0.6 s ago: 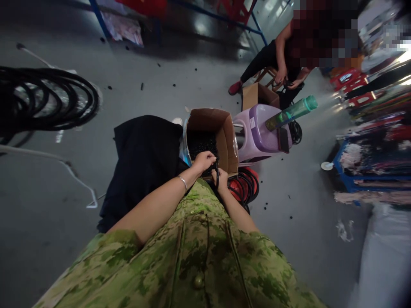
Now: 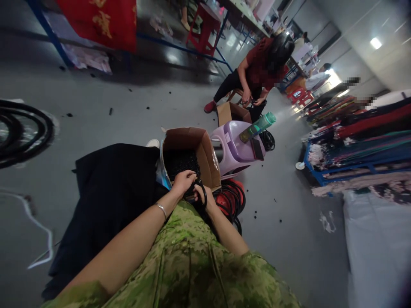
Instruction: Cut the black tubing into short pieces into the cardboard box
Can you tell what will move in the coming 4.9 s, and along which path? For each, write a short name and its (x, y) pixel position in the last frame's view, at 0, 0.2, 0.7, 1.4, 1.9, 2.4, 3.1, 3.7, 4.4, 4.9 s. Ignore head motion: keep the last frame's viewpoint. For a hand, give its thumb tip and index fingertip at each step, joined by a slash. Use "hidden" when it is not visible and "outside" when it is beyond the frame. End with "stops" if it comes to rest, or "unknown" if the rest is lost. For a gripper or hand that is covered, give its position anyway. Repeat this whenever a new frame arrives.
right hand: (195, 185)/(194, 192) (194, 185)/(195, 193) (190, 191)/(194, 201) (189, 192)/(193, 200) (194, 191)/(194, 199) (195, 191)/(197, 198) (195, 190)/(197, 198) stops

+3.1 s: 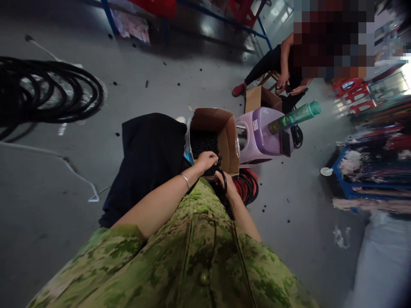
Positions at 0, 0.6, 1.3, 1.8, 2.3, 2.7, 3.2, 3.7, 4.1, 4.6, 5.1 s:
black scissors: (222, 175) (222, 176) (219, 175) (222, 173) (218, 173) (213, 172) (215, 172) (220, 176) stops
left hand: (217, 159)/(219, 161) (217, 159)/(217, 163) (215, 157)/(217, 158) (217, 159)/(218, 161) (215, 158)/(214, 160) stops
right hand: (216, 171)/(215, 179) (215, 171)/(214, 179) (213, 170)/(214, 178) (216, 169)/(215, 177) (211, 170)/(214, 178) (208, 168)/(210, 177) (210, 168)/(210, 177) (214, 173)/(214, 181) stops

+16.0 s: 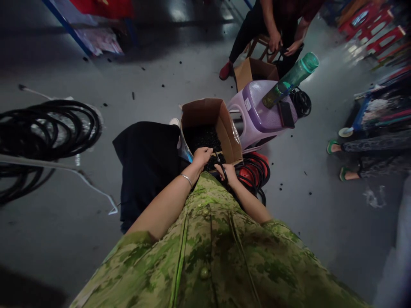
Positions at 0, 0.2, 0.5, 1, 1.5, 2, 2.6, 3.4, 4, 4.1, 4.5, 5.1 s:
right hand: (213, 164)/(219, 174) (212, 166)/(217, 176) (214, 164)/(217, 173) (217, 162)/(219, 169) (217, 162)/(219, 169) (217, 163)/(221, 170) (215, 162)/(221, 171) (216, 165)/(224, 174) (216, 160)/(220, 167) (215, 160)/(220, 168) (218, 161)/(223, 168) (217, 160)/(219, 165)

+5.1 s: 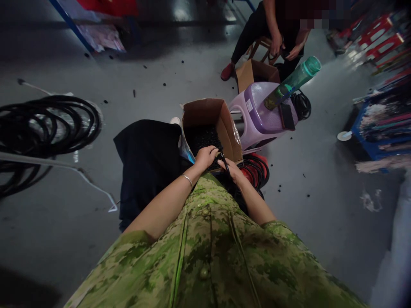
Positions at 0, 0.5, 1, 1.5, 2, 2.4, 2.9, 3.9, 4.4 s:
right hand: (217, 160)/(219, 166) (219, 160)/(218, 165) (219, 160)/(220, 167) (220, 160)/(219, 166) (220, 160)/(220, 166) (220, 161)/(220, 166) (218, 162)/(224, 170) (218, 164)/(224, 173) (217, 163)/(222, 170)

